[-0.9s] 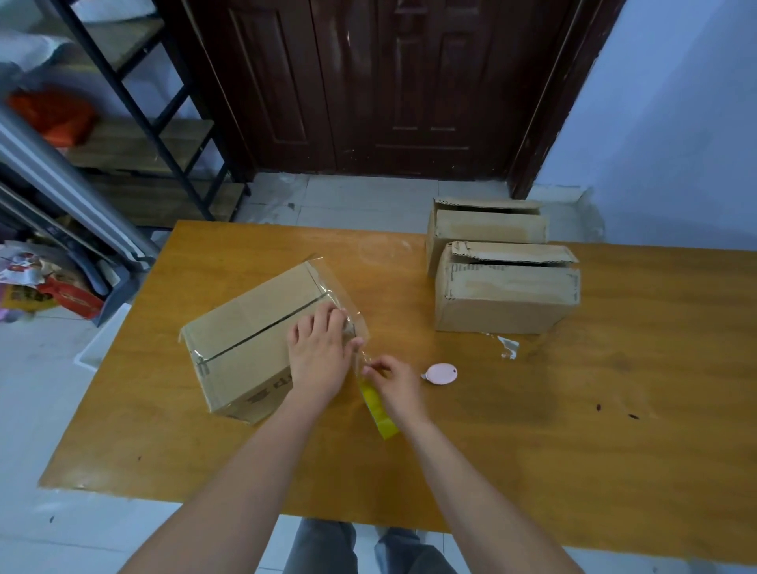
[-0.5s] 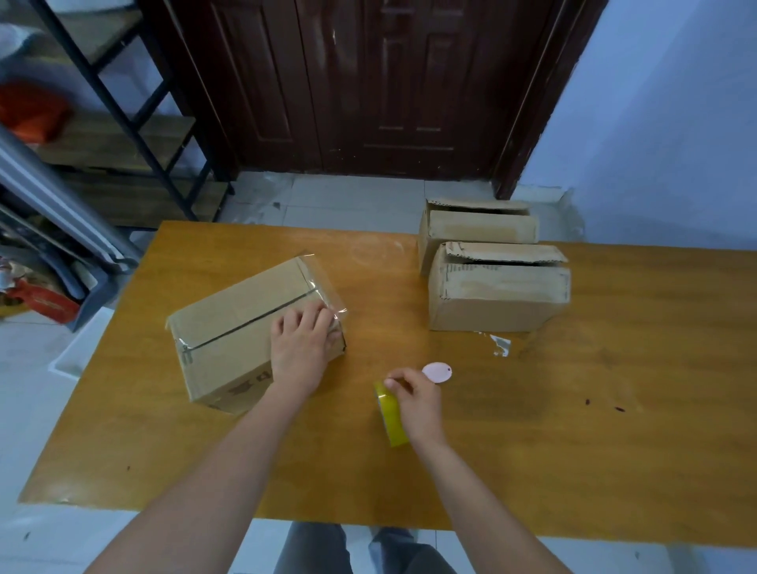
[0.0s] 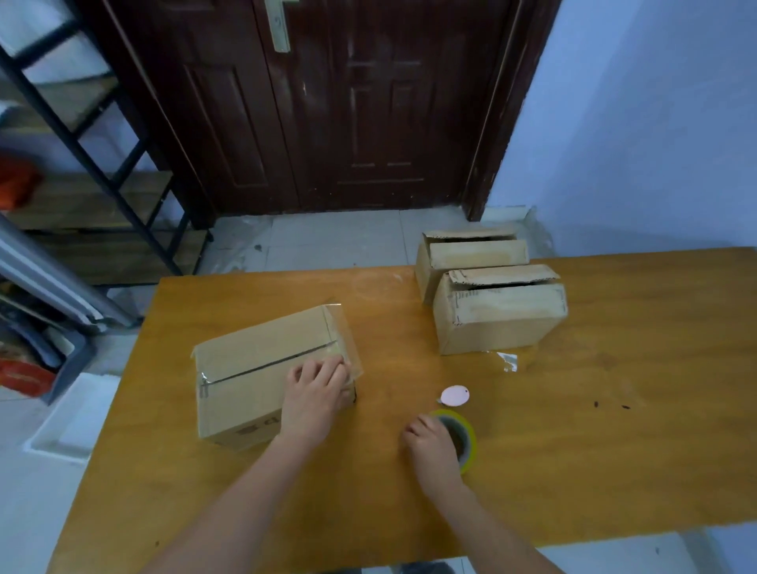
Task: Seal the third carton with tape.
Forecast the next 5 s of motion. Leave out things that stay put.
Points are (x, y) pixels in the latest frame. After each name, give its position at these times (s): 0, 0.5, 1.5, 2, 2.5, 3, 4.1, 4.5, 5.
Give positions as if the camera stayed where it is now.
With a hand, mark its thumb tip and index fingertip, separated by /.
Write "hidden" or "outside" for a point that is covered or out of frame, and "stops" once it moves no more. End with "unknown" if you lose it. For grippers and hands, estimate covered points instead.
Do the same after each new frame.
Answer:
left hand: (343, 399)/(340, 371) (325, 414)/(335, 375) (309, 343)/(290, 335) (307, 340)/(288, 334) (308, 348)/(288, 335) (306, 345)/(286, 330) (307, 339)/(284, 332) (307, 346)/(286, 333) (305, 339)/(288, 306)
right hand: (410, 447)/(410, 455) (398, 405)/(398, 374) (323, 321)/(323, 319) (325, 305)/(333, 302) (328, 347)/(334, 327) (350, 325)/(349, 324) (342, 332)/(333, 325) (360, 352)/(343, 338) (336, 345)/(344, 333)

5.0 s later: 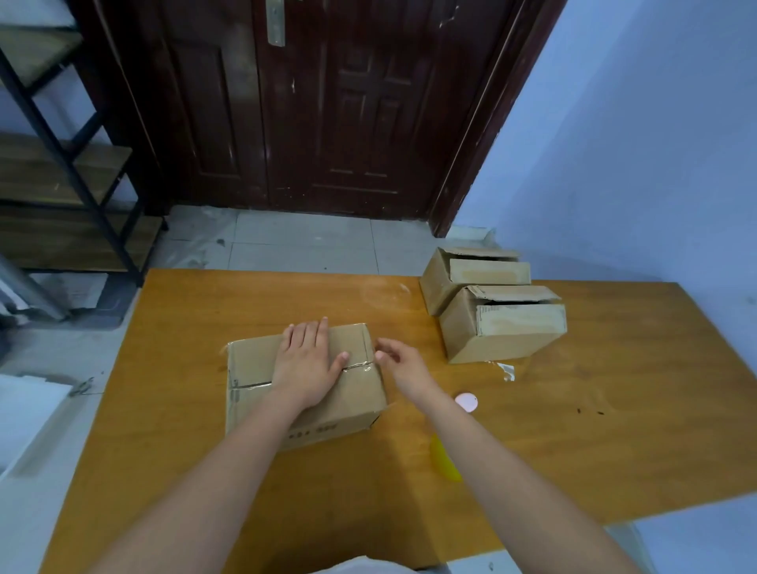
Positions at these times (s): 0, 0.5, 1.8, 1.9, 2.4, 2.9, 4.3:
taped cardboard carton: (304, 383) (304, 385) (307, 384) (306, 388) (322, 403) (318, 412) (316, 420)
left hand: (348, 347)/(321, 313) (348, 347)/(321, 314) (349, 351)/(326, 316) (353, 363)/(338, 323) (222, 354)/(224, 357) (220, 389)/(234, 410) (259, 344)/(263, 367)
right hand: (374, 354)/(375, 342) (390, 409)/(380, 385) (381, 400)/(377, 372) (394, 358)/(398, 343) (282, 339)/(281, 327) (257, 347)/(254, 350) (395, 367)/(397, 423)

